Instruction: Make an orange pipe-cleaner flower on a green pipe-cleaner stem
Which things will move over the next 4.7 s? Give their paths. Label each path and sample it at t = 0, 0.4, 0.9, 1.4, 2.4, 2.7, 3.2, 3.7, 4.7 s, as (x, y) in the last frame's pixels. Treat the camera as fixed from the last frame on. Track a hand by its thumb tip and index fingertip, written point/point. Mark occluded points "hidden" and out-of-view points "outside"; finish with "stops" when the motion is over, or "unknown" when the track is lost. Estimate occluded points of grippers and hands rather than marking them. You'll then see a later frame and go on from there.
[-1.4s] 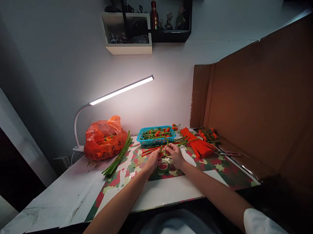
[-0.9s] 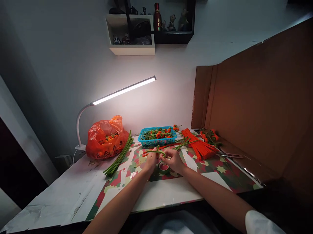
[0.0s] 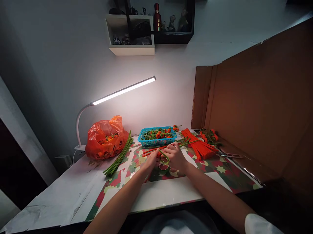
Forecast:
green pipe-cleaner stem with small orange bud: (165, 156) (173, 162) (173, 158) (172, 154) (172, 155) (172, 156) (172, 156) (173, 156) (173, 159)

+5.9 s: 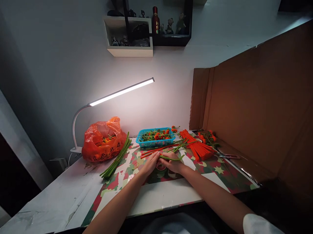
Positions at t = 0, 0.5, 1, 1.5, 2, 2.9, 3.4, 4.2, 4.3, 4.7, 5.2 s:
green pipe-cleaner stem with small orange bud: (170, 159) (172, 156) (171, 153) (172, 154) (172, 155) (173, 154) (174, 154) (174, 151) (174, 152) (174, 154) (172, 151)
left hand: (162, 152)/(160, 159) (161, 152)/(159, 159) (162, 151)/(161, 158) (161, 151)/(160, 161) (162, 152)/(160, 159) (163, 153)/(163, 156) (164, 155)/(165, 154) (164, 156)/(167, 154) (163, 155)/(166, 156) (163, 158)/(164, 159) (160, 155)/(160, 157)
right hand: (161, 159)/(161, 162) (161, 155)/(161, 162) (162, 154)/(162, 160) (161, 156)/(162, 157) (161, 154)/(163, 160) (164, 154)/(166, 159) (164, 153)/(167, 156) (165, 151)/(166, 156) (164, 152)/(166, 157) (164, 154)/(168, 159) (165, 151)/(164, 155)

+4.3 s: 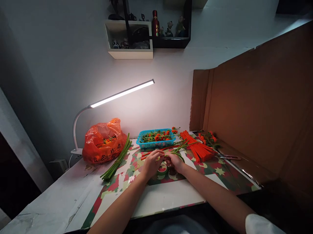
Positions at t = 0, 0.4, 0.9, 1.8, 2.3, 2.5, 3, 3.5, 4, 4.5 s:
green pipe-cleaner stem with small orange bud: (175, 153) (174, 155) (173, 153) (165, 146) (167, 148) (165, 148) (168, 151) (164, 152) (162, 157) (158, 157)
left hand: (164, 157)/(166, 157) (163, 159)/(164, 160) (161, 156)/(160, 158) (164, 156)/(162, 159) (164, 156)/(162, 159) (165, 158)/(163, 161) (164, 157)/(161, 159) (164, 157)/(161, 160) (162, 155)/(160, 158) (163, 157)/(164, 155)
right hand: (165, 153)/(166, 158) (165, 156)/(168, 160) (165, 152)/(164, 156) (161, 155)/(166, 160) (162, 155)/(167, 160) (161, 157)/(168, 160) (161, 157)/(165, 159) (160, 158)/(162, 158) (159, 160)/(162, 158) (160, 157)/(160, 156)

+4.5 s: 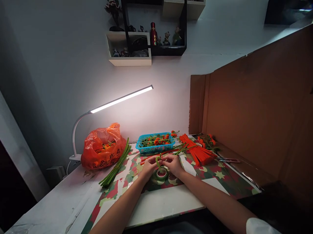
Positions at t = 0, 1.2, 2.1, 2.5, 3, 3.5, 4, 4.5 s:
green pipe-cleaner stem with small orange bud: (157, 161) (152, 158) (152, 158) (156, 157) (155, 157) (157, 153) (158, 151) (159, 151)

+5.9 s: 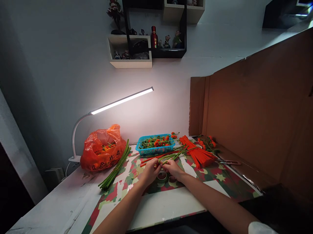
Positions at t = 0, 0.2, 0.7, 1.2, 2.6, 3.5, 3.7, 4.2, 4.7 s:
green pipe-cleaner stem with small orange bud: (166, 157) (166, 157) (167, 158) (167, 159) (162, 156) (163, 151) (164, 152) (158, 154) (160, 151)
left hand: (162, 164)/(162, 168) (162, 164)/(162, 168) (162, 164)/(161, 168) (161, 164)/(160, 169) (161, 163)/(161, 167) (160, 160)/(161, 160) (161, 161)/(162, 159) (162, 161)/(163, 163) (161, 160)/(162, 164)

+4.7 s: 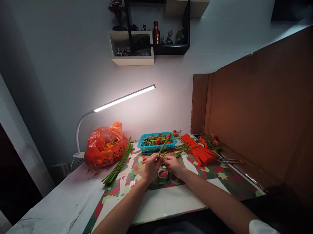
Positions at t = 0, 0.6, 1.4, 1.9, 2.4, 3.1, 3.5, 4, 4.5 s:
green pipe-cleaner stem with small orange bud: (162, 148) (162, 148) (158, 149) (157, 150) (156, 147) (163, 150) (163, 149) (169, 155) (170, 156)
left hand: (163, 158)/(164, 161) (160, 157)/(161, 155) (164, 160)/(164, 158) (164, 161)/(165, 158) (163, 157)/(163, 159) (166, 161)/(165, 159) (162, 159)/(161, 155) stops
right hand: (161, 157)/(163, 162) (163, 156)/(165, 160) (164, 159)/(167, 164) (165, 160)/(168, 162) (163, 156)/(166, 160) (165, 155)/(165, 157) (166, 155)/(163, 154) (163, 158)/(163, 161) (164, 156)/(164, 158)

